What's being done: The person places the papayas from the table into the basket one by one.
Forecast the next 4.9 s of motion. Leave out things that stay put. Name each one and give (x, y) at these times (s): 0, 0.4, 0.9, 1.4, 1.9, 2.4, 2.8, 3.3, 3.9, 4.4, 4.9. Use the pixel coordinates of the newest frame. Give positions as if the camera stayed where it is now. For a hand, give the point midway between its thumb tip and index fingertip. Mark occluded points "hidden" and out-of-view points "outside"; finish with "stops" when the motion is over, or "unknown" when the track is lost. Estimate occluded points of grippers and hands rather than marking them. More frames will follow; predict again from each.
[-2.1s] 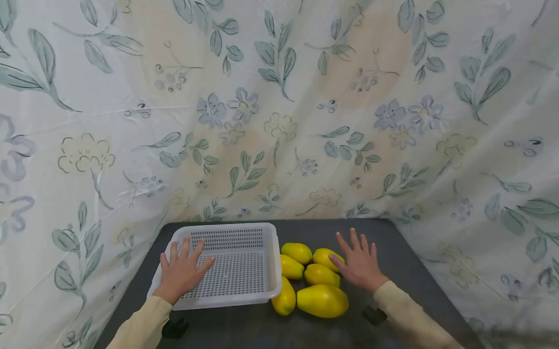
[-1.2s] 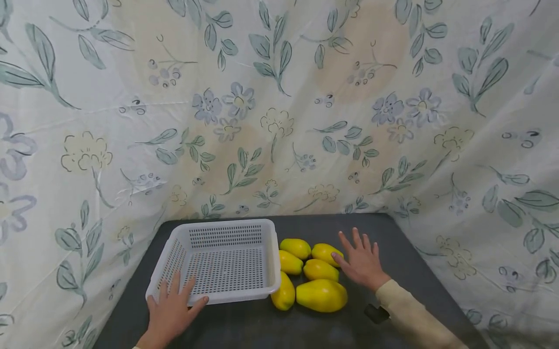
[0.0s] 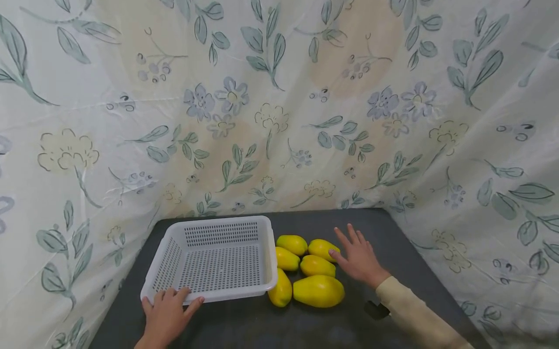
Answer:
large yellow papaya: (319, 291) (319, 291) (317, 291) (317, 292) (314, 276) (326, 233) (324, 235) (307, 236) (236, 259) (236, 269) (228, 248)
right hand: (336, 241) (312, 273) (317, 293) (319, 294) (319, 276) (332, 235) (329, 236) (312, 237) (242, 260) (243, 269) (253, 262)

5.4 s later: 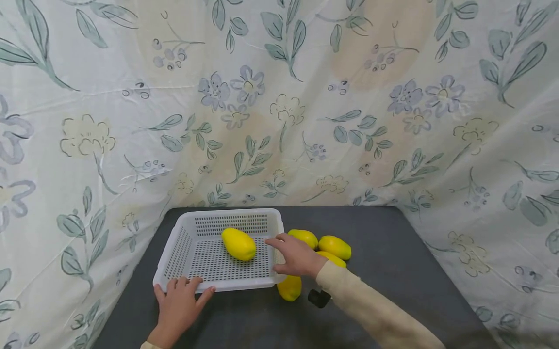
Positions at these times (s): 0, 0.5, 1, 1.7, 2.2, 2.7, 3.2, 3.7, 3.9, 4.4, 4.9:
yellow papaya: (330, 261) (330, 261) (330, 261) (330, 261) (330, 261) (326, 264) (324, 272) (324, 272) (324, 267) (332, 235) (334, 228)
right hand: (270, 257) (280, 252) (326, 247) (342, 249) (334, 250) (327, 263) (325, 273) (324, 273) (325, 268) (333, 235) (336, 229)

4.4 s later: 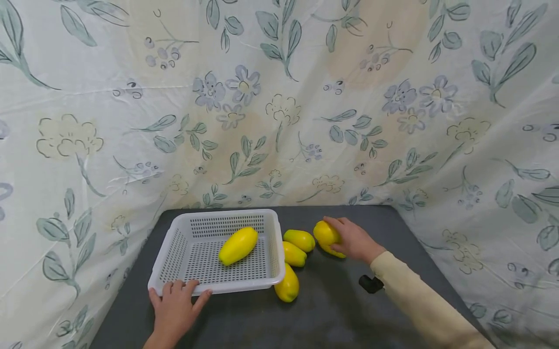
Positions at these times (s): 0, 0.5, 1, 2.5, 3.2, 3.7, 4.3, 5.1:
yellow papaya: (329, 234) (331, 227) (330, 228) (263, 248) (209, 275) stops
right hand: (329, 234) (333, 228) (330, 229) (263, 248) (266, 251) (271, 250) (289, 247) (348, 243)

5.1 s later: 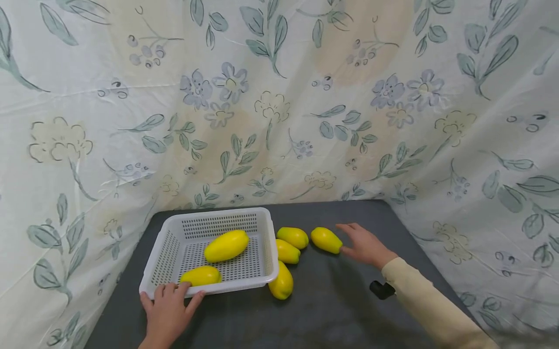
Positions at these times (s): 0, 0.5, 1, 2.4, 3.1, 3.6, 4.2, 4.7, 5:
yellow papaya: (280, 281) (280, 281) (280, 281) (278, 282) (283, 278) (300, 254) (317, 227) stops
right hand: (341, 239) (336, 239) (324, 242) (271, 282) (276, 281) (298, 257) (314, 229) stops

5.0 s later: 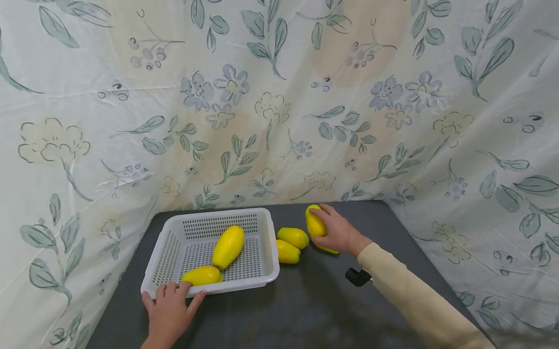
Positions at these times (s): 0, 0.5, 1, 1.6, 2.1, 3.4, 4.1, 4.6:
yellow papaya: (316, 223) (292, 232) (264, 242) (264, 245) (242, 267) stops
right hand: (314, 226) (290, 235) (260, 248) (259, 252) (262, 254) (269, 251) (319, 233) (335, 230)

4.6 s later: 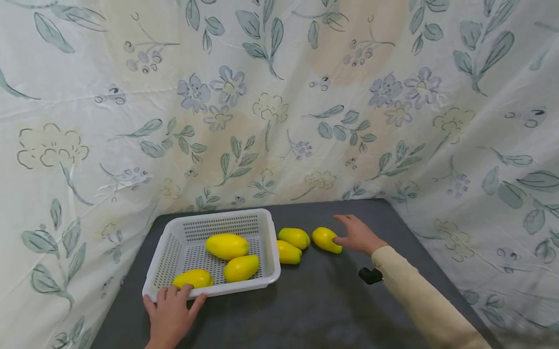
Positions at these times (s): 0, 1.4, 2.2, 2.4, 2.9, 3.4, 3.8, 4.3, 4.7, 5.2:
yellow papaya: (327, 240) (324, 238) (324, 242) (326, 233) (325, 205) (322, 203) (322, 203) (320, 202) (294, 208) (254, 225)
right hand: (336, 230) (326, 241) (328, 242) (330, 234) (329, 207) (324, 205) (325, 204) (322, 203) (298, 210) (259, 228)

